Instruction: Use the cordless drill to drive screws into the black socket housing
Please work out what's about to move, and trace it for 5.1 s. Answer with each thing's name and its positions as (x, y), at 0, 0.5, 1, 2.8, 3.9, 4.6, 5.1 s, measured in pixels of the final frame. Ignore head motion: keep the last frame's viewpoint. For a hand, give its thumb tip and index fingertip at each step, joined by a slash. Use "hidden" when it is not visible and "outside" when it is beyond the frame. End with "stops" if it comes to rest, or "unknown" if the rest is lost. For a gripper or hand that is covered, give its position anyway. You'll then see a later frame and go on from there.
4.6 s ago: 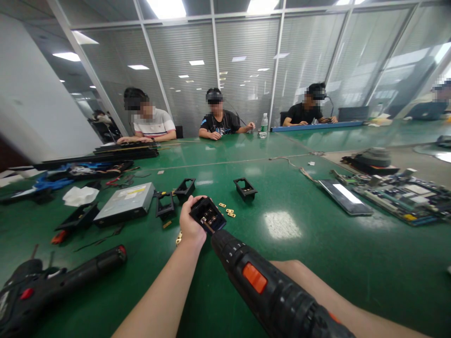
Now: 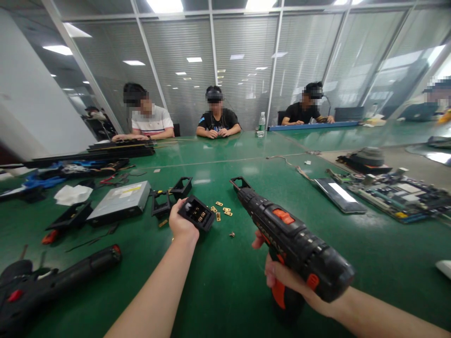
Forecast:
black and orange cordless drill: (290, 246) (293, 252) (295, 258) (288, 236) (281, 233) (269, 218) (274, 211)
black socket housing with brass contacts: (197, 214) (201, 215) (208, 219) (216, 225) (211, 222) (213, 219) (213, 218)
left hand: (190, 195)/(195, 195) (197, 192)/(208, 193) (210, 198)/(217, 198) (217, 207)/(217, 194) (211, 195)/(216, 197) stops

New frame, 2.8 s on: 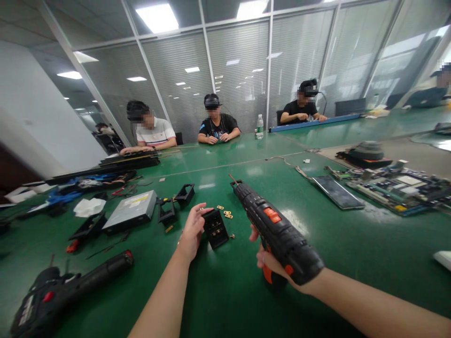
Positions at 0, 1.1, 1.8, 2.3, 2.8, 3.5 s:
black and orange cordless drill: (276, 235) (271, 232) (263, 220) (266, 212) (278, 207) (289, 207)
left hand: (214, 212)/(215, 200) (210, 201)/(215, 203) stops
right hand: (265, 248)/(265, 230) (268, 269)/(268, 263) (271, 263)/(267, 248) (276, 247)/(271, 226) (301, 224)/(278, 201) (312, 216)/(297, 201)

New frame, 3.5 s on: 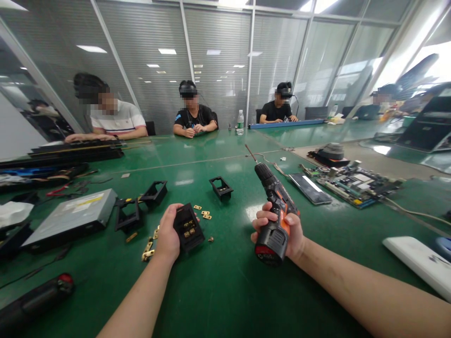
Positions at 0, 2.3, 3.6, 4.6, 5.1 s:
black and orange cordless drill: (273, 208) (285, 233) (262, 294) (236, 323) (235, 320)
right hand: (297, 217)/(281, 201) (269, 245)/(266, 240) (259, 292)/(236, 224) (273, 319)/(228, 250) (272, 312)/(227, 253)

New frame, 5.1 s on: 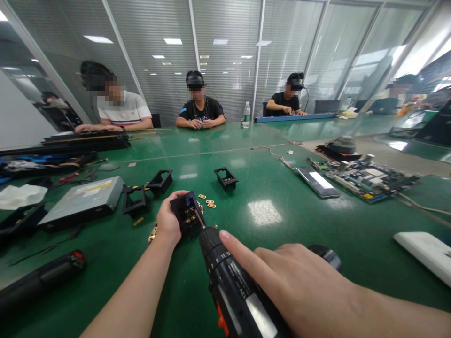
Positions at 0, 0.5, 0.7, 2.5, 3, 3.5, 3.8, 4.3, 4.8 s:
black and orange cordless drill: (240, 296) (240, 297) (241, 298) (265, 271) (257, 275) (258, 271) (258, 272) (253, 272) (246, 267)
left hand: (185, 192)/(195, 189) (191, 192)/(197, 190) (191, 192)/(197, 191) (182, 186)/(194, 189) (180, 185)/(193, 188) (182, 185)/(195, 189) (183, 185)/(196, 188) (186, 185)/(198, 189) (194, 188)/(202, 193)
right hand: (277, 291)/(233, 232) (276, 294)/(231, 233) (278, 296)/(232, 233) (260, 292)/(241, 220) (247, 274)/(234, 234) (253, 284)/(235, 221) (253, 278)/(238, 220) (255, 306)/(233, 227) (250, 299)/(235, 264)

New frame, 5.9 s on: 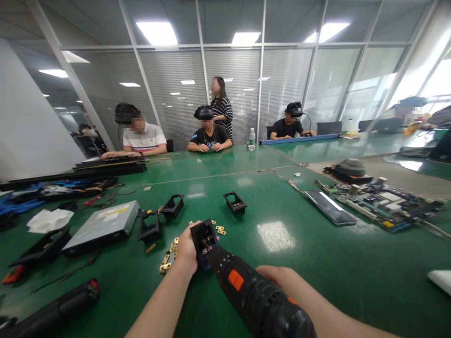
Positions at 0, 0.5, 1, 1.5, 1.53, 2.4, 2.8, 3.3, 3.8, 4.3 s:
right hand: (266, 337)/(261, 303) outside/(256, 283) outside/(270, 313) outside/(266, 319) outside/(269, 323) outside outside outside outside outside

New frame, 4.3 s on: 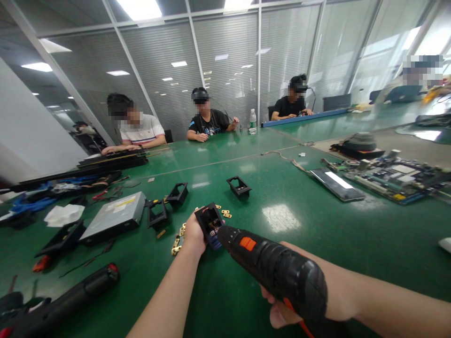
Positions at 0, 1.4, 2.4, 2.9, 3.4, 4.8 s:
right hand: outside/(295, 312) outside/(297, 316) outside/(299, 312) outside/(298, 314) (284, 336)/(295, 312) outside/(295, 314)

